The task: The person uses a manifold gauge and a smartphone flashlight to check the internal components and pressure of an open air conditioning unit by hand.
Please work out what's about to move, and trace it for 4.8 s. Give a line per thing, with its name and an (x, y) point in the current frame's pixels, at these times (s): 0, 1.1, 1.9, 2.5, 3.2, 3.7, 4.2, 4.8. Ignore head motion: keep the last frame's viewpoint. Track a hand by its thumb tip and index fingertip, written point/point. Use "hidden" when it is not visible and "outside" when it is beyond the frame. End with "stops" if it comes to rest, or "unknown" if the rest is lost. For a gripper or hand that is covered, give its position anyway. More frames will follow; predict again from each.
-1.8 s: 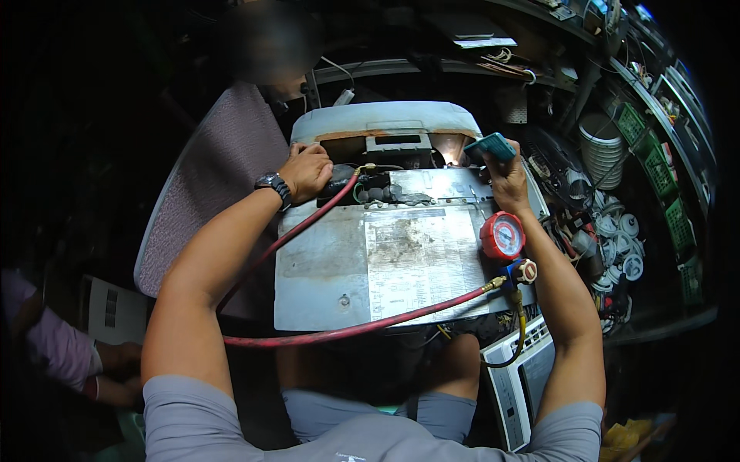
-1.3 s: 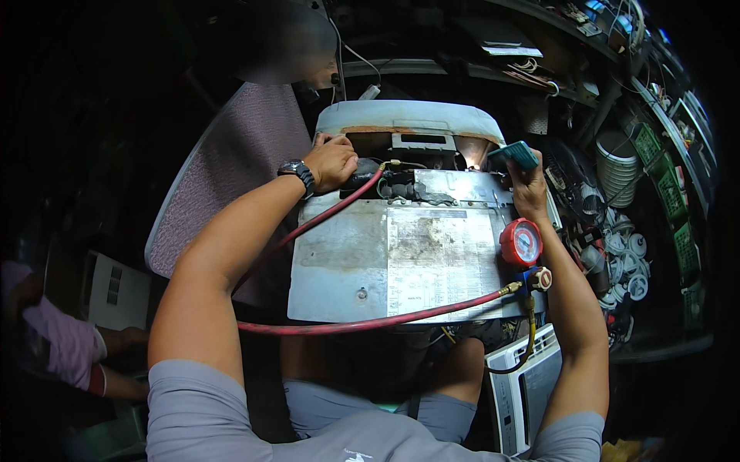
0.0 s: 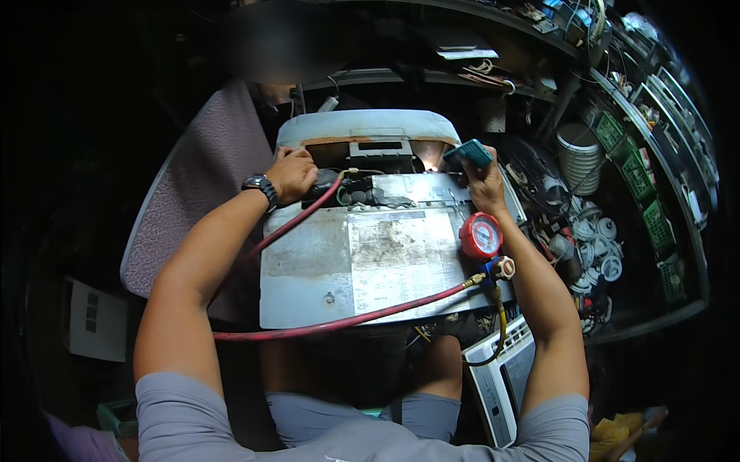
teal mobile phone: (468, 155) (462, 158) (459, 170) (460, 187) (440, 193) (441, 198) (442, 194) (445, 199)
left hand: (314, 173)/(308, 180) (307, 172)/(304, 176) (316, 181)/(326, 167) (446, 210)/(455, 181) (442, 201)/(439, 186) (442, 207)/(438, 190) stops
right hand: (462, 161)/(472, 151) (454, 164)/(462, 149) (465, 186)/(463, 164) (473, 189)/(464, 174) (492, 104)/(505, 107) (490, 119)/(494, 117) (502, 122)/(508, 118) (485, 136)/(485, 139)

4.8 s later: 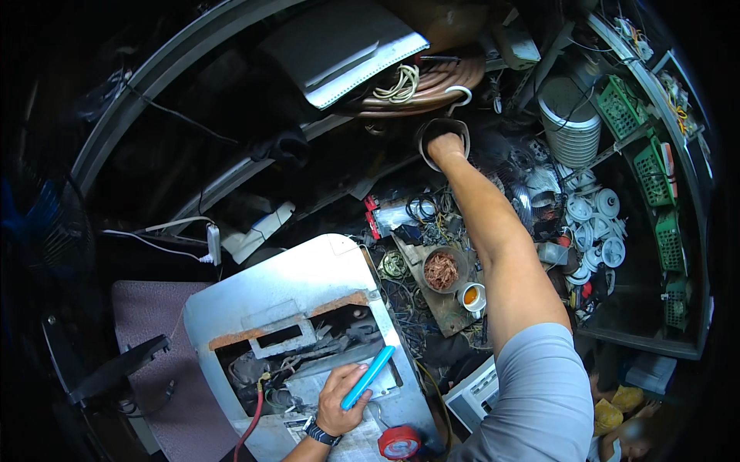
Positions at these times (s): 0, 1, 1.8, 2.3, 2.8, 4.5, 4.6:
teal mobile phone: (368, 378) (373, 347) (365, 331) (349, 436) outside outside (446, 460)
red manifold gauge: (399, 444) (399, 444) (399, 444) (399, 444) (399, 444) outside outside
left hand: (370, 389)/(363, 366) (371, 374)/(367, 357) (367, 337)/(368, 329) (356, 446)/(357, 428) outside (377, 450)/(368, 422) (361, 448)/(355, 426)
right hand: (433, 148)/(435, 149) (243, 437)/(237, 428) outside outside outside outside/(436, 455) outside/(432, 453)

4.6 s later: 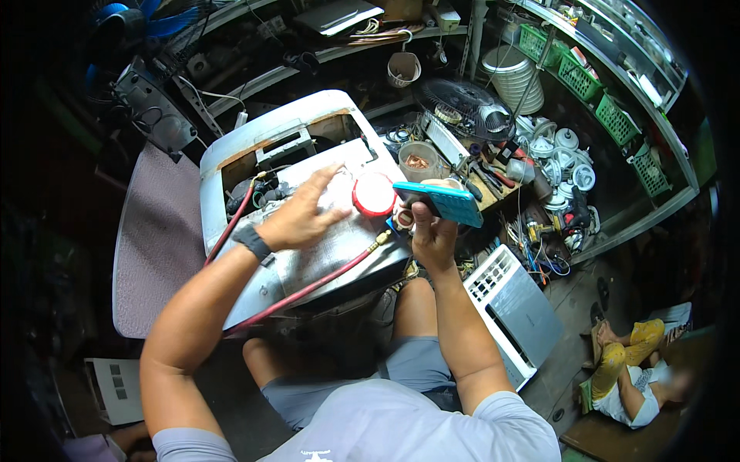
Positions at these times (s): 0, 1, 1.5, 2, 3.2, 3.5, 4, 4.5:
teal mobile phone: (439, 203) (445, 197) (448, 196) (450, 192) (448, 194) (447, 196) (451, 196) (455, 189)
left hand: (344, 213)/(339, 167) (234, 231)/(230, 215) (234, 229)/(229, 213) (235, 229)/(230, 213) (240, 199)/(238, 197) (236, 198)/(236, 197) stops
right hand: (417, 202)/(419, 190) (415, 202)/(412, 200) (423, 201)/(417, 194) (426, 198)/(422, 188) (422, 199)/(424, 188) (424, 203)/(423, 186) (426, 202)/(424, 189) (432, 194)/(432, 180)

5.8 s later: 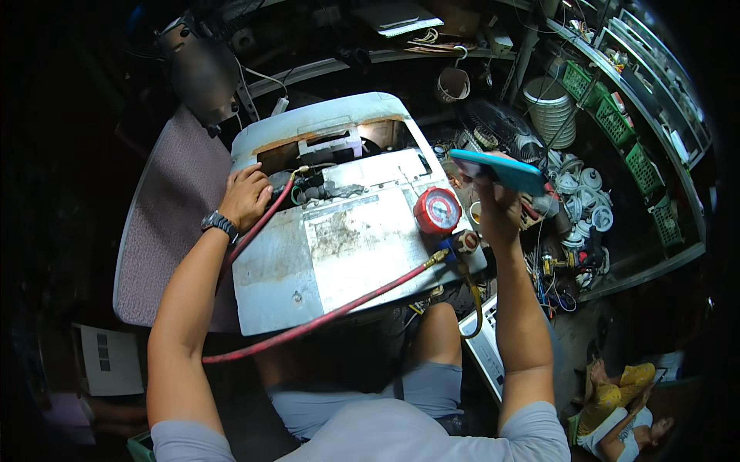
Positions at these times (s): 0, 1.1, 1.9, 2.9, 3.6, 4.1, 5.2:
teal mobile phone: (497, 171) (420, 159) (426, 151) (500, 195) (508, 210) stops
right hand: (475, 176)/(480, 158) (399, 167)/(400, 143) (407, 153)/(411, 136) (477, 198)/(484, 181) (489, 211)/(486, 202) stops

